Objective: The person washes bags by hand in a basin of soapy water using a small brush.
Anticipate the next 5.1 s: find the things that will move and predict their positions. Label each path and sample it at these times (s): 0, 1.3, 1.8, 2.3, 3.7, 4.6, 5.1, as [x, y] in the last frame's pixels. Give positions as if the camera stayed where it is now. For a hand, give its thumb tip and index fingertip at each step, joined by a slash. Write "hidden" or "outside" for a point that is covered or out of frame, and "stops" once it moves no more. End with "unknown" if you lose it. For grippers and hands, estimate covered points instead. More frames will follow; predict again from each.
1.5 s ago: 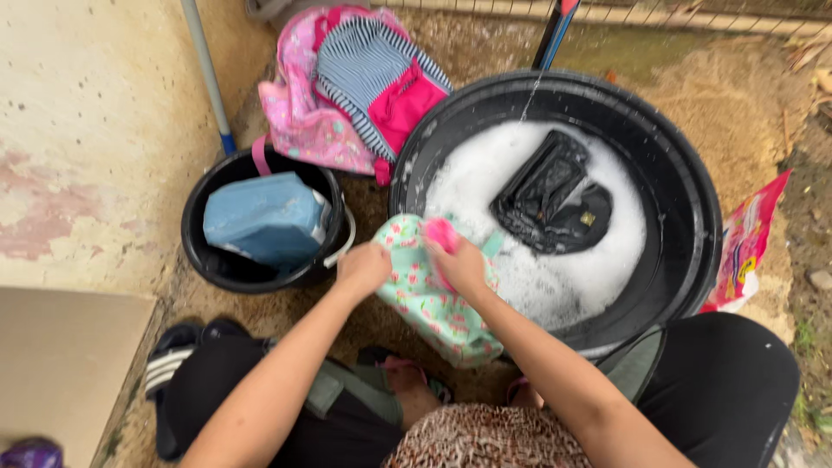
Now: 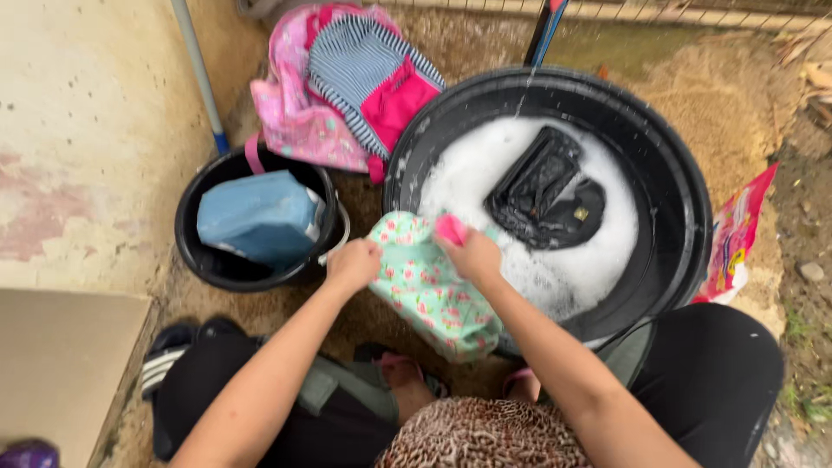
pink scrub brush: [450, 234] [453, 235] [423, 218] [476, 252] [419, 254] [418, 255] [422, 260]
left hand: [376, 255]/[379, 257] [395, 255]/[397, 231] [382, 265]/[383, 247] [383, 260]/[378, 245] [379, 259]/[368, 257] [366, 260]/[366, 262] [369, 259]/[364, 258]
right hand: [435, 243]/[458, 252] [451, 219]/[445, 232] [415, 204]/[418, 216] [456, 243]/[475, 253] [411, 268]/[433, 267] [410, 269]/[434, 272] [415, 274]/[433, 269]

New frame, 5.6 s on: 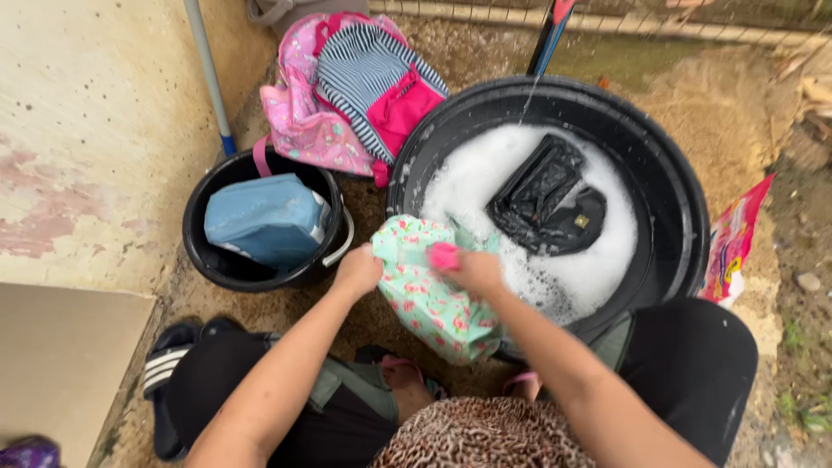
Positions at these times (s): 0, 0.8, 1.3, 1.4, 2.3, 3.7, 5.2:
mint green floral bag: [435, 291] [439, 297] [436, 296] [432, 291] [429, 203] [418, 257] [424, 259]
pink scrub brush: [442, 257] [407, 249] [403, 246] [431, 251] [511, 220] [497, 205] [498, 161]
left hand: [377, 258]/[374, 259] [377, 257]/[373, 255] [376, 252]/[374, 249] [378, 251]/[374, 249] [389, 181]/[384, 162] [418, 177]/[426, 172] [416, 103]/[416, 40]
right hand: [432, 270]/[460, 280] [408, 256]/[424, 256] [399, 260]/[411, 256] [423, 263]/[436, 273] [501, 206]/[489, 211] [478, 217]/[476, 209] [457, 206]/[475, 178]

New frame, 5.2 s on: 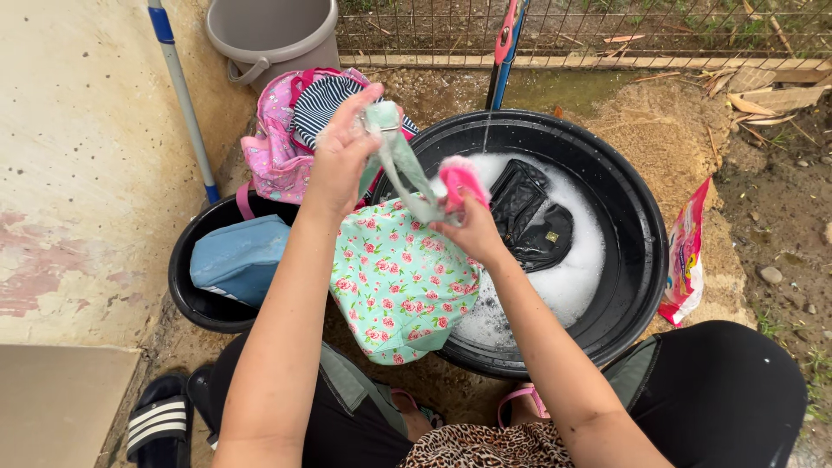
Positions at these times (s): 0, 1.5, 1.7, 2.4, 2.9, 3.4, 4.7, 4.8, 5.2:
mint green floral bag: [400, 279] [420, 299] [416, 303] [412, 291] [400, 286] [396, 281] [395, 277] [395, 277] [387, 279]
pink scrub brush: [462, 186] [429, 97] [450, 157] [448, 150] [444, 235] [380, 268] [524, 295] [507, 295] [397, 249]
left hand: [379, 139]/[375, 87] [428, 131]/[443, 61] [413, 128]/[429, 71] [381, 242]/[376, 250] [350, 277]/[331, 293] [358, 276]/[348, 283] [358, 267]/[345, 269] stops
right hand: [428, 229]/[442, 203] [417, 180]/[413, 124] [441, 194]/[430, 151] [463, 183]/[467, 173] [436, 242]/[448, 234] [374, 280]/[393, 274] [506, 294]/[523, 304] [493, 303]/[507, 308] [389, 257]/[409, 261]

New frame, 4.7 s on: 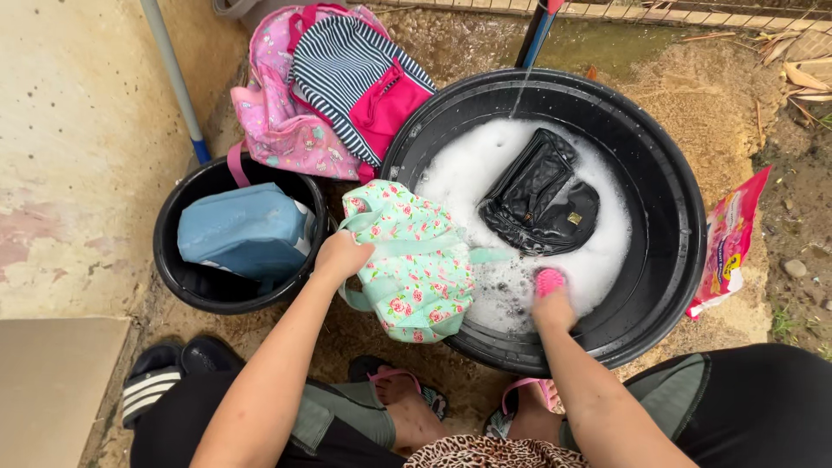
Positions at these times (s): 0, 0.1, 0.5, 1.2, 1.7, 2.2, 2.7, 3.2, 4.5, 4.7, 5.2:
pink scrub brush: [549, 283] [528, 282] [414, 232] [421, 235] [404, 237] [519, 242] [468, 222] [419, 238] [434, 249] [392, 247] [430, 251]
right hand: [529, 282]/[546, 293] [513, 290]/[527, 295] [405, 241]/[426, 245] [406, 239]/[424, 253] [392, 248]/[407, 252] [505, 240]/[521, 257] [459, 221]/[465, 239] [412, 247]/[432, 255] [418, 245]/[443, 263] [386, 244]/[406, 261] [416, 249]/[439, 270]

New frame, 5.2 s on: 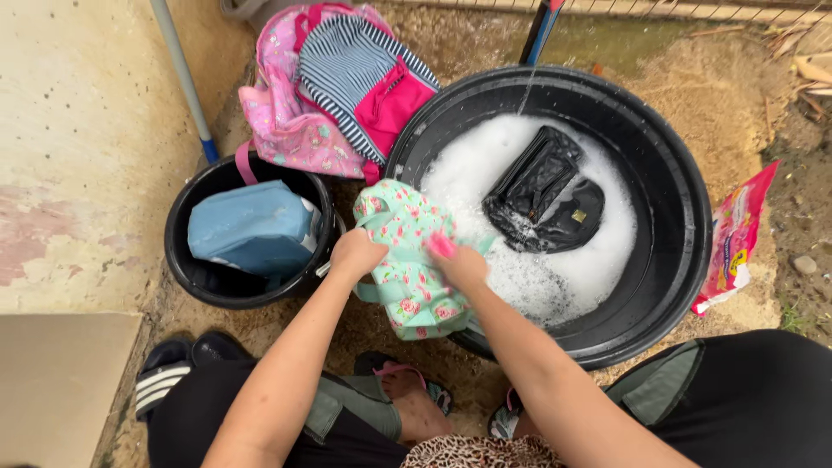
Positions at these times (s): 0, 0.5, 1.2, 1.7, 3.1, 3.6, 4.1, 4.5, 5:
pink scrub brush: [439, 247] [523, 278] [436, 237] [406, 247] [531, 283] [409, 250] [431, 240] [430, 244] [529, 251]
right hand: [426, 245]/[448, 267] [506, 284]/[522, 295] [422, 243]/[445, 250] [400, 254]/[412, 255] [514, 282]/[534, 296] [408, 247]/[413, 255] [422, 251]/[438, 260] [416, 248]/[439, 261] [508, 249]/[512, 258]

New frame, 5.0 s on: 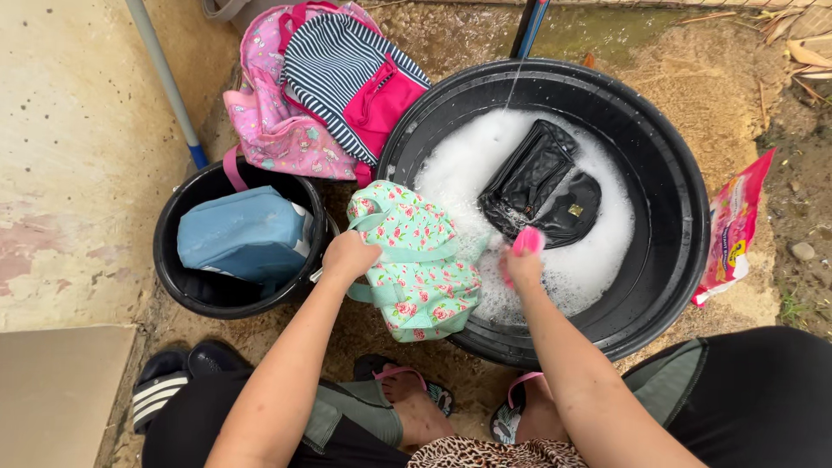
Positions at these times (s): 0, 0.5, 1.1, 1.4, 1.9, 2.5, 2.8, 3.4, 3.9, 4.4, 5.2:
mint green floral bag: [413, 263] [413, 265] [419, 259] [428, 200] [425, 185] [467, 164] [450, 229] [427, 242] [435, 244] [427, 246] [422, 246]
pink scrub brush: [524, 247] [491, 243] [522, 241] [562, 222] [523, 210] [596, 174] [573, 268] [547, 231] [533, 239] [547, 233] [530, 216]
left hand: [375, 251]/[363, 254] [374, 249]/[361, 253] [372, 238]/[362, 243] [368, 189]/[373, 182] [390, 153]/[398, 134] [389, 145]/[401, 127] [368, 191]/[354, 189] [353, 211]/[343, 217] [459, 295]/[443, 282] [418, 258]/[419, 262] [406, 256]/[404, 254]
right hand: [502, 245]/[507, 254] [469, 245]/[474, 248] [516, 233]/[517, 241] [572, 209]/[558, 211] [521, 189]/[520, 187] [567, 191]/[551, 181] [543, 215]/[534, 212] [515, 244]/[521, 249] [519, 215]/[511, 214] [535, 213]/[538, 201] [537, 198]/[539, 185]

